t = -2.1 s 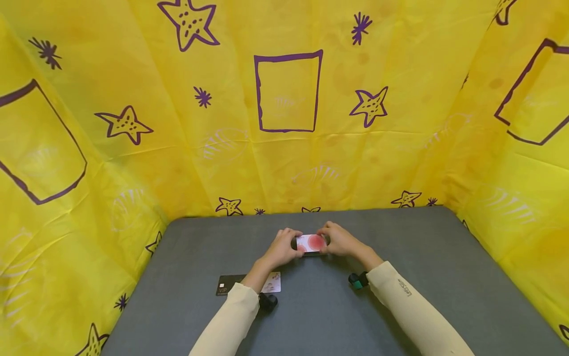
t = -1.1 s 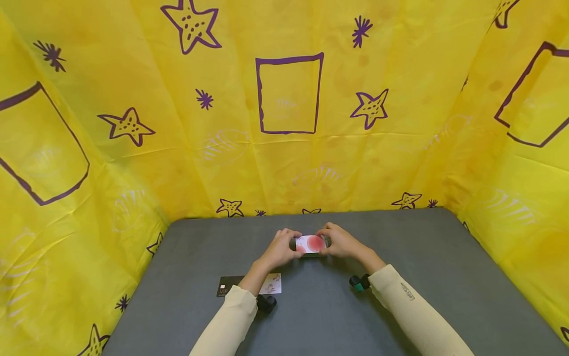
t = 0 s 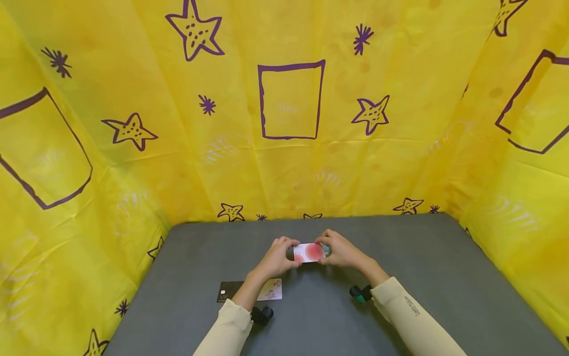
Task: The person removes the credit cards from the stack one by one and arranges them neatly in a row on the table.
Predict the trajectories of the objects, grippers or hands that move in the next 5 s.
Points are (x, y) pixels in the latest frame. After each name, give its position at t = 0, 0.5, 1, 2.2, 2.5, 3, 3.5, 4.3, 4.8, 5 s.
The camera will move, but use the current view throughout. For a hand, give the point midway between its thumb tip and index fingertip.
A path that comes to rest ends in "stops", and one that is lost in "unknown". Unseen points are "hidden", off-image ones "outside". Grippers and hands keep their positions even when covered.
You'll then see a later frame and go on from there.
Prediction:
pink card with red circles: (308, 253) (306, 256) (305, 259) (300, 272) (299, 275) (298, 280) (297, 283) stops
left hand: (297, 256) (296, 259) (293, 263) (287, 277) (286, 280) (285, 286) (285, 290) (282, 292) stops
right hand: (314, 255) (312, 259) (310, 263) (305, 276) (303, 280) (303, 285) (302, 289) stops

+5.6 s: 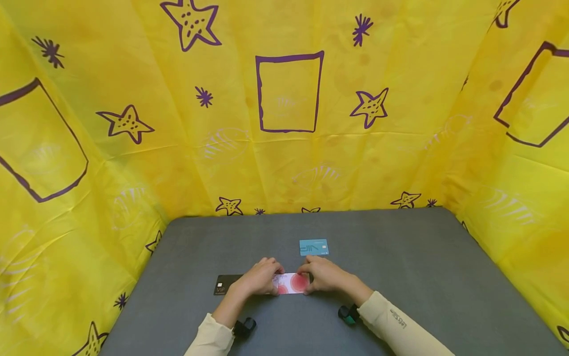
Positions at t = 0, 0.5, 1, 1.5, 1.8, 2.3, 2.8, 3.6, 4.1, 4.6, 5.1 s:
left hand: (277, 287) (277, 287) (283, 278) (290, 258) (293, 255) (298, 252) (302, 251) (304, 250) (304, 249) stops
right hand: (298, 288) (297, 287) (300, 277) (308, 261) (311, 255) (316, 250) stops

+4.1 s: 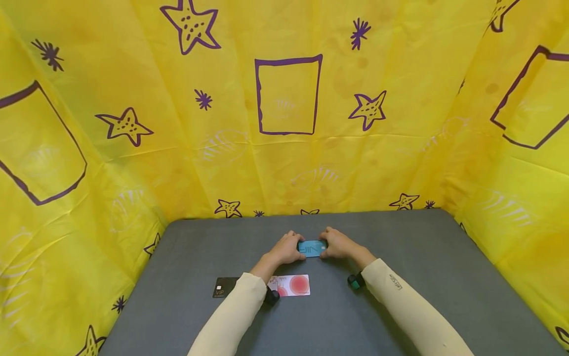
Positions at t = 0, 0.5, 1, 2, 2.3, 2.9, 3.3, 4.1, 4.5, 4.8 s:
light blue VIP card: (312, 248) (312, 247) (311, 246) (313, 244) (313, 243) (315, 245) (317, 249) (323, 263) (324, 268) (325, 272)
left hand: (303, 251) (302, 250) (301, 248) (301, 247) (302, 247) (304, 249) (305, 253) (311, 268) (312, 273) (313, 277)
right hand: (317, 250) (316, 250) (315, 249) (317, 247) (318, 246) (320, 248) (322, 252) (328, 267) (329, 272) (330, 275)

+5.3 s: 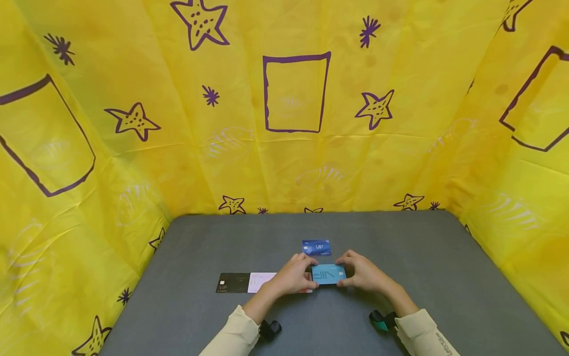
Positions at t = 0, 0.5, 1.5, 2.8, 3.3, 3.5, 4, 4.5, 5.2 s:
left hand: (316, 278) (316, 283) (315, 286) (313, 280) (306, 262) (304, 256) (307, 248) stops
right hand: (333, 278) (334, 282) (333, 285) (333, 280) (332, 262) (330, 258) (324, 252) stops

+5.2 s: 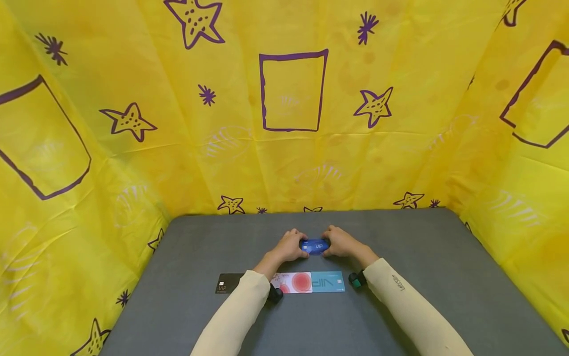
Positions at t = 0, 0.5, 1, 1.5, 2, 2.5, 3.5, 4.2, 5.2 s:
dark blue VIP card: (315, 246) (315, 245) (315, 245) (314, 244) (315, 245) (317, 242) (321, 240) (327, 241) (339, 249)
left hand: (306, 250) (306, 249) (305, 248) (305, 248) (305, 249) (307, 247) (309, 244) (315, 244) (328, 253)
right hand: (320, 250) (319, 248) (319, 248) (319, 247) (319, 249) (321, 246) (324, 243) (331, 243) (346, 251)

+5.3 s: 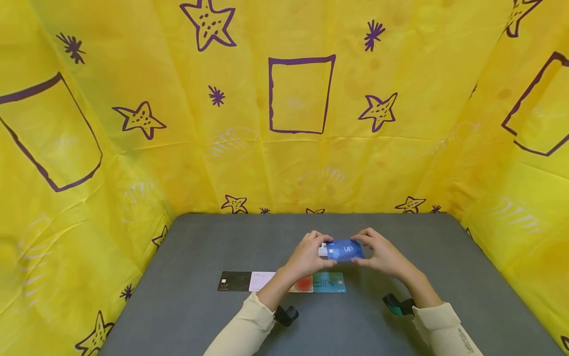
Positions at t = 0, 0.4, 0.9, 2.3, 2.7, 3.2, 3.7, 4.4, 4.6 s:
dark blue VIP card: (344, 250) (350, 258) (355, 267) (360, 281) stops
left hand: (332, 255) (338, 262) (345, 272) (348, 286) (347, 286) (346, 287) (347, 286) (331, 270) (326, 264)
right hand: (350, 254) (356, 260) (361, 270) (365, 286) (364, 287) (363, 287) (362, 283) (350, 265) (344, 261)

